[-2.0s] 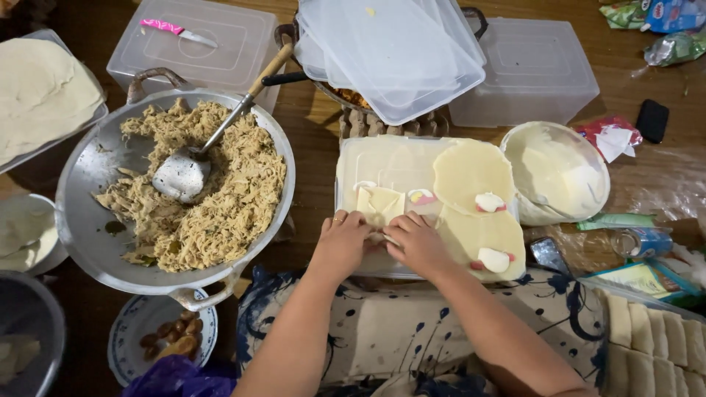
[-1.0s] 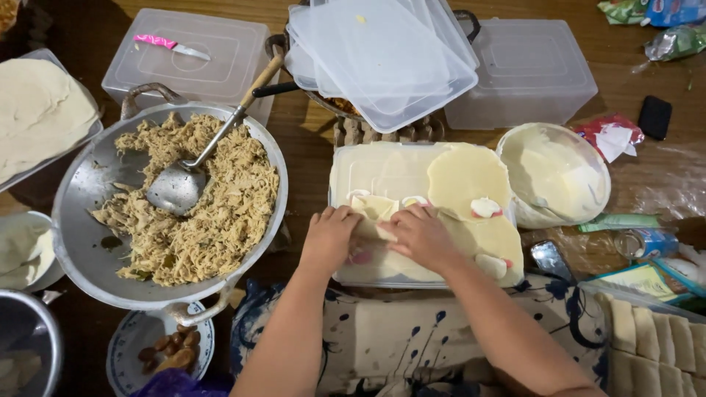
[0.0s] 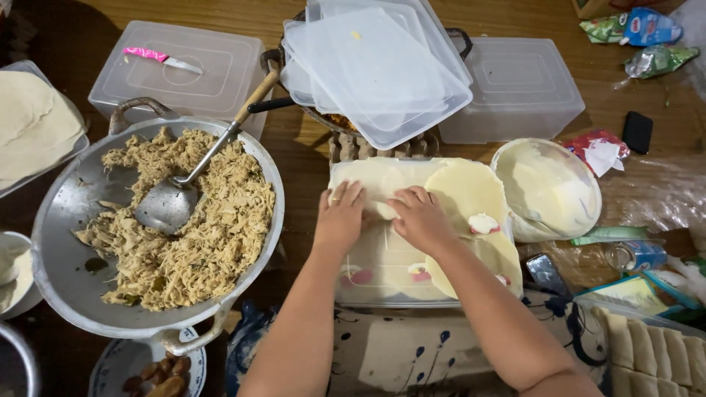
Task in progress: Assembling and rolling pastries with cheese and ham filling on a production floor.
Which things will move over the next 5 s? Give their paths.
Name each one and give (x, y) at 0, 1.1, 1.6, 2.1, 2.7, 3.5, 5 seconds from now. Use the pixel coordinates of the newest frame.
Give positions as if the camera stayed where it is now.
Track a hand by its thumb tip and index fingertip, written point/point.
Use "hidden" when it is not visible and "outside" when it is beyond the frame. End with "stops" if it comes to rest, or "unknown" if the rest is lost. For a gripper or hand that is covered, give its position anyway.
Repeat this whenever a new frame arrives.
filled pale yellow pastry wrapper: (377, 207) (511, 265) outside outside hidden hidden hidden
left hand: (370, 218)/(367, 196) (388, 247)/(392, 223) unknown
right hand: (398, 222)/(389, 203) (510, 266)/(497, 253) outside outside (553, 202)/(550, 194) (511, 224)/(513, 220) (520, 206)/(520, 203)

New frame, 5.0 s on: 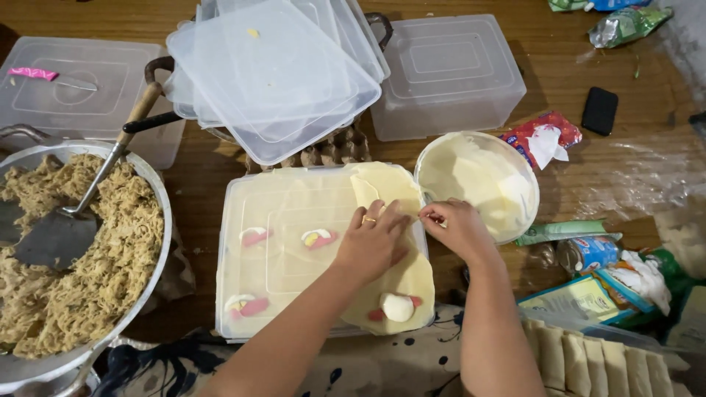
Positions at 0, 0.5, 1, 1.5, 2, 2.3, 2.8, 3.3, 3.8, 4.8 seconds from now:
filled pale yellow pastry wrapper: (386, 196) (377, 200) (378, 201) (380, 197) (377, 188) (373, 187) (377, 208) (375, 204) (381, 185) (351, 264)
left hand: (404, 251)/(403, 224) (369, 221)/(365, 209) (380, 232)/(377, 219) (369, 214)/(368, 204) (360, 211)/(364, 198) (358, 204)/(362, 191) (351, 220)/(354, 209) (356, 220)/(361, 210) (360, 194)/(367, 185) (282, 264)/(364, 233)
right hand: (424, 221)/(424, 218) (398, 225)/(397, 223) (393, 230)/(388, 216) (394, 213)/(390, 200) (397, 210)/(387, 193) (395, 208)/(383, 193) (397, 221)/(393, 208) (393, 224)/(381, 205) (402, 199)/(392, 185) (334, 352)/(337, 255)

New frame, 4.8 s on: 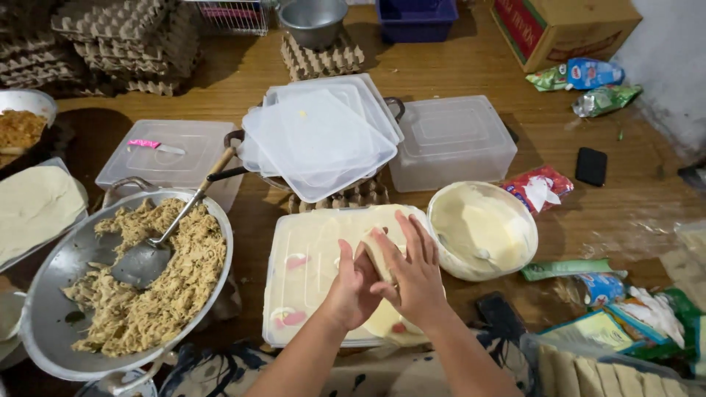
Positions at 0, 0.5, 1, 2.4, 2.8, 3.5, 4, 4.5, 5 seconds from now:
filled pale yellow pastry wrapper: (382, 255) (512, 362) outside hidden hidden hidden hidden hidden hidden
filled pale yellow pastry wrapper: (388, 318) (388, 318) (388, 318) (397, 295) (397, 288) (395, 287) (399, 284) (409, 284) (407, 282)
left hand: (339, 241)/(391, 228) (357, 338)/(377, 300) (286, 280)/(291, 283) (392, 331)/(385, 325) (386, 312)/(377, 311) (363, 325)/(369, 317) (383, 323)/(388, 315) (423, 342)/(427, 318) (437, 326)/(429, 296)
right hand: (374, 289)/(374, 233) (516, 372)/(505, 347) outside (433, 330)/(438, 331) (423, 301)/(421, 300) (427, 303)/(414, 292) (416, 316)/(414, 312) (457, 299)/(460, 295) (433, 293)/(433, 293)

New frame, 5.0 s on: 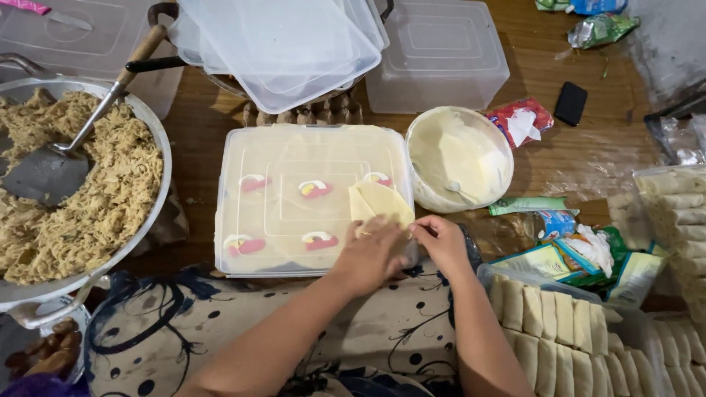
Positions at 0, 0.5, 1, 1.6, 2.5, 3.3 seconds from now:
filled pale yellow pastry wrapper: (382, 214) (374, 212) (377, 210) (377, 205) (375, 192) (375, 180)
left hand: (412, 262)/(405, 230) (367, 249)/(367, 233) (375, 250)/(371, 236) (362, 225)/(358, 222) (355, 206)/(358, 201) (380, 199)/(380, 173)
right hand: (411, 227)/(410, 227) (386, 238)/(388, 235) (386, 251)/(383, 235) (389, 228)/(389, 218) (396, 213)/(382, 197) (400, 188)/(401, 149)

